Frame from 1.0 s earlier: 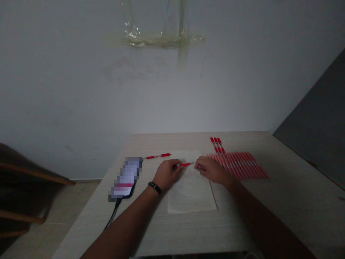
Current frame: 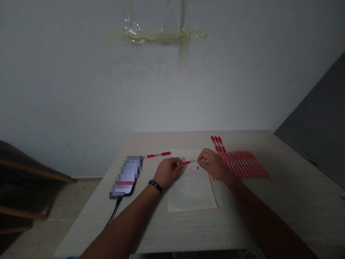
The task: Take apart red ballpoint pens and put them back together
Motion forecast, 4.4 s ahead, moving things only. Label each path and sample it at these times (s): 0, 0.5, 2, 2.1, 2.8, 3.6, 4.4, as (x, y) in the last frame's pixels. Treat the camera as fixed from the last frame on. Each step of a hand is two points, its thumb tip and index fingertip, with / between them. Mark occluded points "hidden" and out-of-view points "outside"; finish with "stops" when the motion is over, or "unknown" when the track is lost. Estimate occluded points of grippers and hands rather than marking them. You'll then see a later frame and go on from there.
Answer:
clear pen barrel with red clip: (178, 165) (177, 164) (180, 167) (180, 166) (184, 171) (180, 165) (179, 165)
red pen grip section: (186, 163) (185, 161) (190, 162) (191, 162) (194, 166) (192, 161) (191, 162)
small pen spring: (197, 160) (193, 168) stops
left hand: (183, 166)/(183, 166) (182, 165)/(182, 165) (186, 167)/(185, 168) (186, 166)/(186, 167) (195, 172)/(191, 173) (188, 165)/(188, 165) (186, 164)/(186, 165)
right hand: (199, 162)/(199, 163) (196, 169)/(196, 169) (195, 161)/(196, 164) (195, 160)/(196, 166) (197, 160)/(199, 171) (198, 159)/(200, 165) (197, 162)/(196, 163)

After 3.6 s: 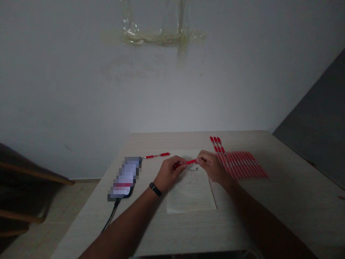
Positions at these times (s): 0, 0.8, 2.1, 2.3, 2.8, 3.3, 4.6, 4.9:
clear pen barrel with red clip: (179, 165) (179, 166) (179, 165) (179, 165) (179, 166) (179, 166) (172, 161) (173, 161)
red pen grip section: (191, 162) (190, 163) (190, 163) (190, 163) (191, 164) (191, 163) (198, 156) (195, 166)
left hand: (187, 165)/(187, 165) (185, 165)/(185, 166) (184, 166)/(186, 165) (184, 166)/(185, 165) (184, 166)/(185, 165) (184, 167)/(185, 165) (176, 162)/(179, 161) (177, 162)/(179, 160)
right hand: (197, 159)/(199, 166) (196, 162)/(195, 163) (196, 162)/(197, 165) (195, 163)/(196, 164) (196, 163)/(197, 165) (198, 163)/(197, 163) (205, 157)/(205, 157) (202, 165)/(202, 166)

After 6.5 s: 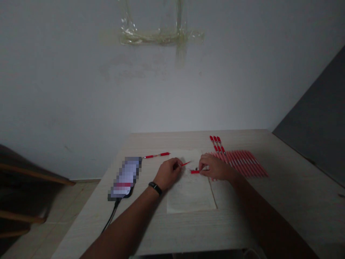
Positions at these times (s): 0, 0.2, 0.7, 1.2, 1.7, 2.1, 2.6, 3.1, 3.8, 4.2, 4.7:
red ink refill: (185, 164) (186, 164) (187, 163) (188, 163) (188, 164) (188, 164) (188, 164) (191, 167) (198, 161) (196, 178) (196, 180)
left hand: (180, 168)/(182, 168) (181, 168)/(182, 168) (181, 168)/(183, 167) (183, 169)/(183, 168) (182, 169)/(183, 169) (183, 169)/(183, 170) (183, 169)/(183, 169) (185, 169)/(188, 168) (182, 166)/(183, 164) stops
right hand: (201, 172)/(201, 172) (201, 172)/(201, 172) (200, 169)/(202, 168) (200, 168)/(201, 167) (200, 173)/(201, 173) (200, 176)/(201, 175) (200, 171)/(202, 171) (195, 168)/(194, 165) (200, 163)/(201, 164) (200, 178)/(200, 178) (200, 180)/(202, 180)

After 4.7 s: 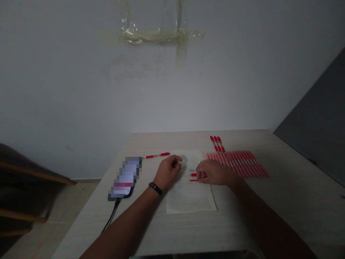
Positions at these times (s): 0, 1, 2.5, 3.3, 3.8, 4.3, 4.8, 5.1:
clear pen barrel with red clip: (177, 163) (179, 165) (178, 162) (179, 159) (178, 158) (177, 157) (182, 169) (187, 174)
red and white pen plunger: hidden hidden hidden (187, 165) (187, 165) (187, 165) (194, 165) (201, 159)
left hand: (179, 165)/(182, 162) (180, 168)/(184, 163) (184, 164)/(184, 158) (186, 163)/(184, 155) (185, 162)/(183, 155) (184, 162)/(183, 155) (186, 170)/(186, 168) (190, 178)/(193, 175)
right hand: (201, 181)/(202, 180) (199, 168)/(199, 169) (191, 164)/(191, 163) (189, 170)/(189, 167) (189, 171)/(189, 167) (189, 168)/(189, 168) (196, 167)/(198, 168) (204, 161)/(204, 161)

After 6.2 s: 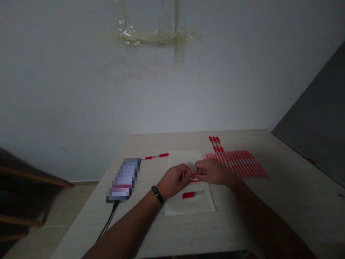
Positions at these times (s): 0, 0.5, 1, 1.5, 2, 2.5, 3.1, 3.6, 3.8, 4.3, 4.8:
red and white pen plunger: (194, 173) (191, 177) (194, 178) (196, 186) (196, 186) (199, 186) stops
left hand: (192, 179)/(191, 178) (191, 180)/(191, 181) (190, 182)/(189, 183) (189, 189)/(190, 189) (191, 190)/(191, 188) (179, 163)/(177, 167) (171, 154)/(170, 163) (170, 155)/(174, 160) (171, 157)/(175, 163) (179, 169)/(183, 169) (182, 171)/(184, 170)
right hand: (198, 177)/(197, 176) (194, 180)/(195, 180) (201, 180)/(201, 179) (203, 187)/(203, 186) (200, 185)/(203, 183) (205, 160)/(214, 165) (208, 152)/(218, 161) (207, 153)/(216, 162) (207, 154)/(215, 163) (202, 166)/(203, 167) (202, 164)/(202, 165)

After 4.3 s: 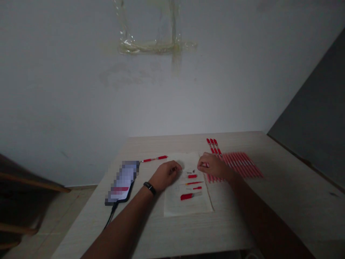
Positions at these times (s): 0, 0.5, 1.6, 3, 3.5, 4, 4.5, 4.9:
clear pen barrel with red clip: (190, 196) (190, 196) (190, 196) (190, 196) (190, 196) (190, 196) (190, 196) (187, 186)
red and white pen plunger: (196, 188) (196, 188) (196, 188) (191, 176) (188, 172) (185, 173) (184, 172) (190, 167)
white paper sheet: (188, 183) (188, 178) (186, 173) stops
left hand: (177, 172)/(182, 171) (180, 173)/(183, 172) (181, 176)/(184, 170) (184, 177)/(186, 178) (183, 172)/(184, 174) (184, 173)/(185, 174) (187, 173)/(185, 172) (191, 188)/(190, 175)
right hand: (199, 168)/(201, 169) (200, 166)/(200, 167) (200, 166)/(200, 166) (197, 176)/(197, 176) (195, 173)/(194, 172) (191, 173)/(191, 173) (188, 173)/(188, 172) (194, 168)/(193, 168)

